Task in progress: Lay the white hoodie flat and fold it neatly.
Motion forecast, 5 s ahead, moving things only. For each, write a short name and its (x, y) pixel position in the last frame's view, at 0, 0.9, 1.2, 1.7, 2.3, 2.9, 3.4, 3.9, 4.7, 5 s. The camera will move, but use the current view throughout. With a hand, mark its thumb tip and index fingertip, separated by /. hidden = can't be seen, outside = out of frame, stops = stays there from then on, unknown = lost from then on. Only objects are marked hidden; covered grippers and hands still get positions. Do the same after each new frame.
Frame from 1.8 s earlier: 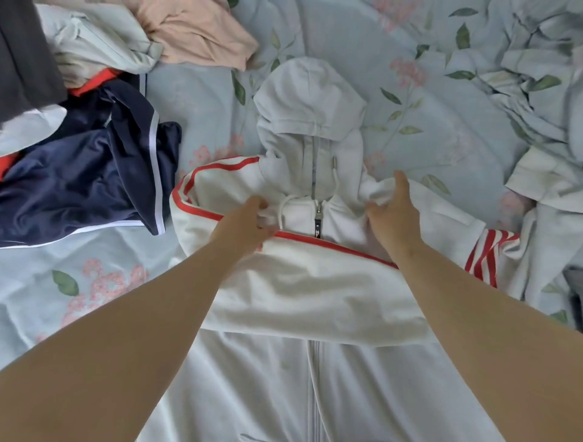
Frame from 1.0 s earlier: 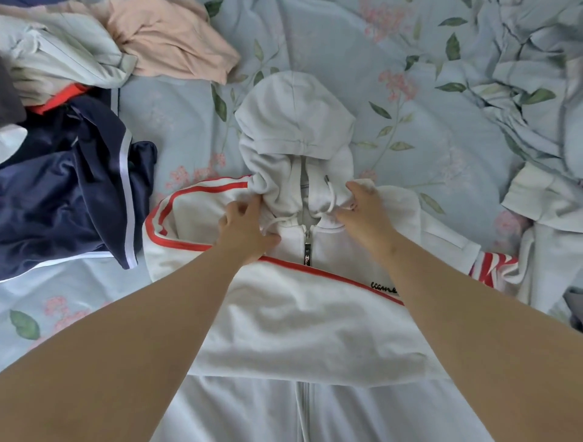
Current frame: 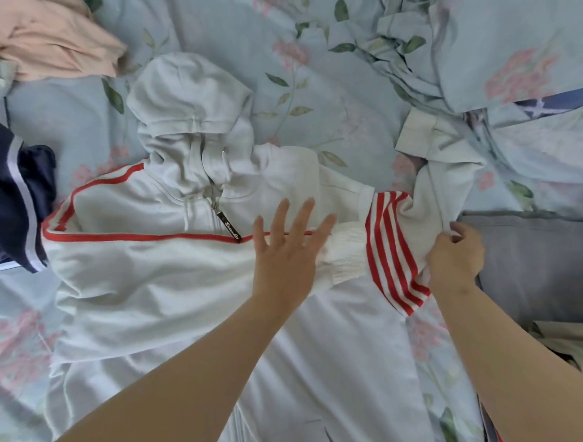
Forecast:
white hoodie with red stripes: (232, 278) (231, 296) (199, 323) (213, 313) (219, 319) (224, 306) (225, 307) (223, 289) (221, 276) (196, 299)
left hand: (306, 258)/(321, 221) (223, 259)/(230, 259) (161, 249)/(203, 249) (59, 296)/(57, 299) (102, 275)/(114, 269) (112, 294)/(96, 301) (71, 322)/(77, 302) (173, 231)/(155, 196) (185, 244)/(164, 207) (142, 177)/(169, 197)
right hand: (450, 233)/(456, 221) (370, 244)/(399, 221) (245, 239)/(230, 208) (271, 327)/(273, 279) (340, 280)/(343, 264) (378, 258)/(390, 231) (275, 271)/(270, 236) (224, 193)/(221, 176) (203, 129)/(201, 119) (209, 220)/(196, 205)

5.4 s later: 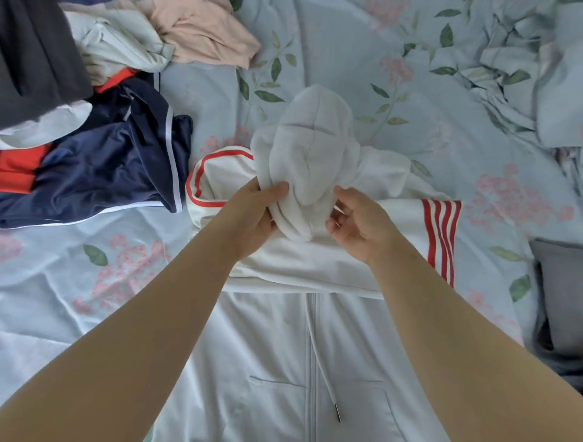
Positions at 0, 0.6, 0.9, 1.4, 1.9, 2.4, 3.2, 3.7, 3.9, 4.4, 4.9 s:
white hoodie with red stripes: (314, 278) (312, 314) (312, 313) (315, 297) (315, 296) (316, 308) (313, 332) (319, 369) (310, 332) (307, 320) (298, 318)
left hand: (289, 185)/(297, 170) (249, 248)/(253, 260) (262, 238)/(273, 245) (244, 216)/(247, 216) (261, 235)/(265, 225) (262, 282)/(244, 262) outside/(300, 407) (289, 419)/(289, 405) (271, 419)/(295, 433) (278, 440)/(279, 433) outside/(275, 438)
right hand: (331, 188)/(331, 181) (343, 251)/(348, 259) (341, 248)/(351, 250) (390, 275)/(399, 268) (370, 251)/(374, 233) (379, 306)/(378, 288) outside (406, 410)/(403, 416) (381, 397)/(379, 387) (339, 407)/(299, 376) (313, 394)/(307, 384)

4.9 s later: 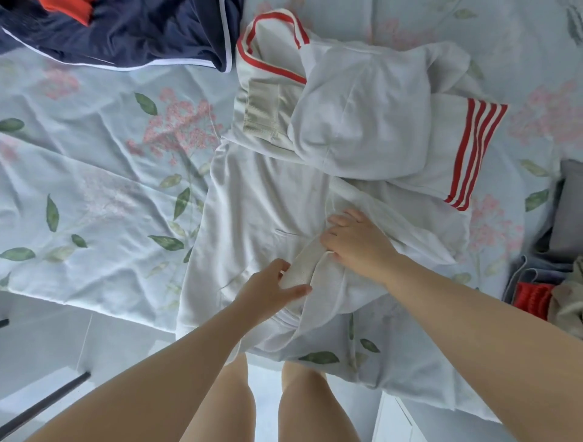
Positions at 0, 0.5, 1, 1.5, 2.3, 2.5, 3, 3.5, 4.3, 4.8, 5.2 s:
white hoodie with red stripes: (328, 182) (344, 175) (353, 167) (389, 97) (368, 121) (357, 141) (331, 191) (328, 183) (332, 194) (333, 196) (342, 141)
left hand: (310, 286)/(292, 271) (313, 278)/(300, 249) (287, 207)/(277, 204) outside (264, 133)/(252, 135) (247, 153)/(240, 160) (231, 164)/(201, 160) (198, 146)/(183, 125) (343, 155)/(346, 95) (346, 159)/(350, 146) (341, 69)/(349, 58)
right hand: (329, 246)/(324, 241) (376, 206)/(383, 209) (426, 207)/(435, 209) (517, 42)/outside (395, 171)/(378, 142) (392, 193)/(369, 169) (350, 203)/(362, 192) (322, 185)/(330, 177) (339, 234)/(339, 260) (335, 229)/(331, 244) (425, 177)/(414, 182)

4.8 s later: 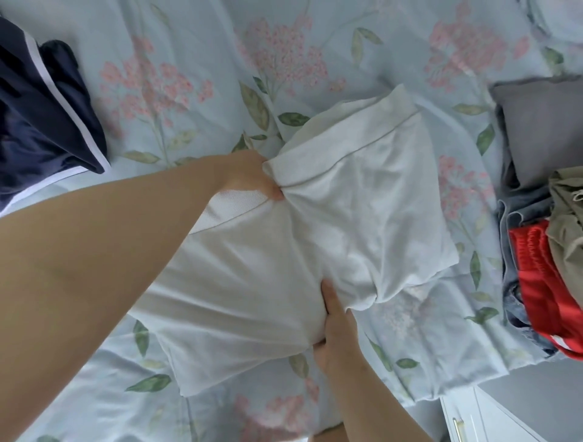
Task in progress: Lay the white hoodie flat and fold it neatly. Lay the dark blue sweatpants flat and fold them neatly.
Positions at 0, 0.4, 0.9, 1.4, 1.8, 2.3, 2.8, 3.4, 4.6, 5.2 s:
white hoodie with red stripes: (296, 242) (277, 220) (216, 302) (269, 353) (274, 344) (450, 322) outside outside outside outside
left hand: (289, 199)/(285, 176) (231, 144)/(233, 125) (74, 387)/(138, 306) (215, 359)/(182, 342) (231, 352)/(214, 339) (355, 310)/(318, 278) outside outside/(568, 50) (523, 161)/(546, 83) unknown
right hand: (317, 278)/(320, 287) (386, 216)/(374, 212) (388, 258)/(393, 276) (347, 329)/(343, 323) (320, 329)/(343, 317) (524, 269)/(542, 262) outside outside outside unknown

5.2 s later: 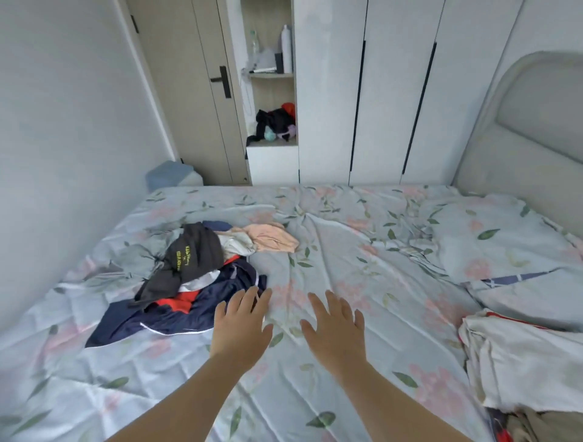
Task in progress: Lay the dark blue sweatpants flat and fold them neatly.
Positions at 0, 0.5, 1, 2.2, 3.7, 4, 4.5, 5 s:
dark blue sweatpants with white stripes: (210, 303) (210, 303) (210, 303) (210, 303) (197, 316) (204, 366) (216, 315) (184, 215)
left hand: (273, 315)/(267, 279) (212, 291)/(206, 258) (143, 283)/(148, 256) (161, 343)/(174, 326) (187, 343)/(173, 342) (205, 346)/(197, 329) (189, 309)/(194, 305) (136, 127)/(137, 126)
right hand: (303, 315)/(310, 288) (250, 296)/(255, 270) (167, 284)/(186, 265) (213, 330)/(220, 314) (222, 383)/(233, 351) (217, 345)/(218, 348) (225, 278)/(214, 272) (196, 115)/(186, 113)

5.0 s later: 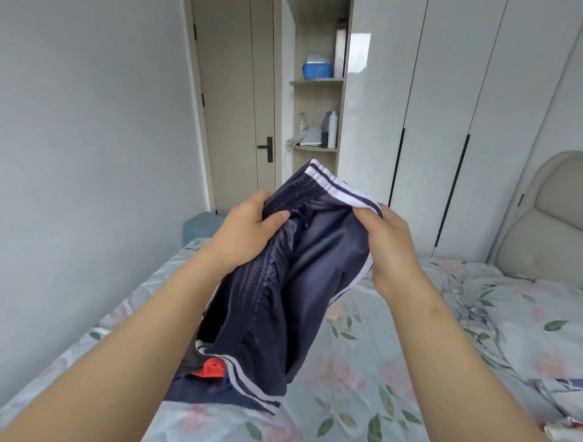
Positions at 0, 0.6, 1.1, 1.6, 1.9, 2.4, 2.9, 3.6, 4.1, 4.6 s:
dark blue sweatpants with white stripes: (287, 283) (305, 381) (334, 361) (377, 227) (369, 289) (330, 417) outside (316, 412) (310, 368) (316, 318)
left hand: (288, 208)/(284, 206) (314, 320)/(308, 297) (278, 291)/(278, 294) (326, 155)/(341, 159) (327, 207)/(331, 206) (268, 339)/(273, 338) (297, 349)/(294, 343) (289, 332)/(282, 298) (280, 282)/(291, 294) (276, 223)/(280, 230)
right hand: (349, 204)/(344, 203) (337, 289)/(335, 283) (380, 266)/(375, 265) (496, 117)/(479, 113) (451, 181)/(439, 179) (378, 339)/(375, 335) (318, 361)/(309, 348) (317, 346)/(315, 324) (334, 326)/(328, 327) (362, 225)/(357, 234)

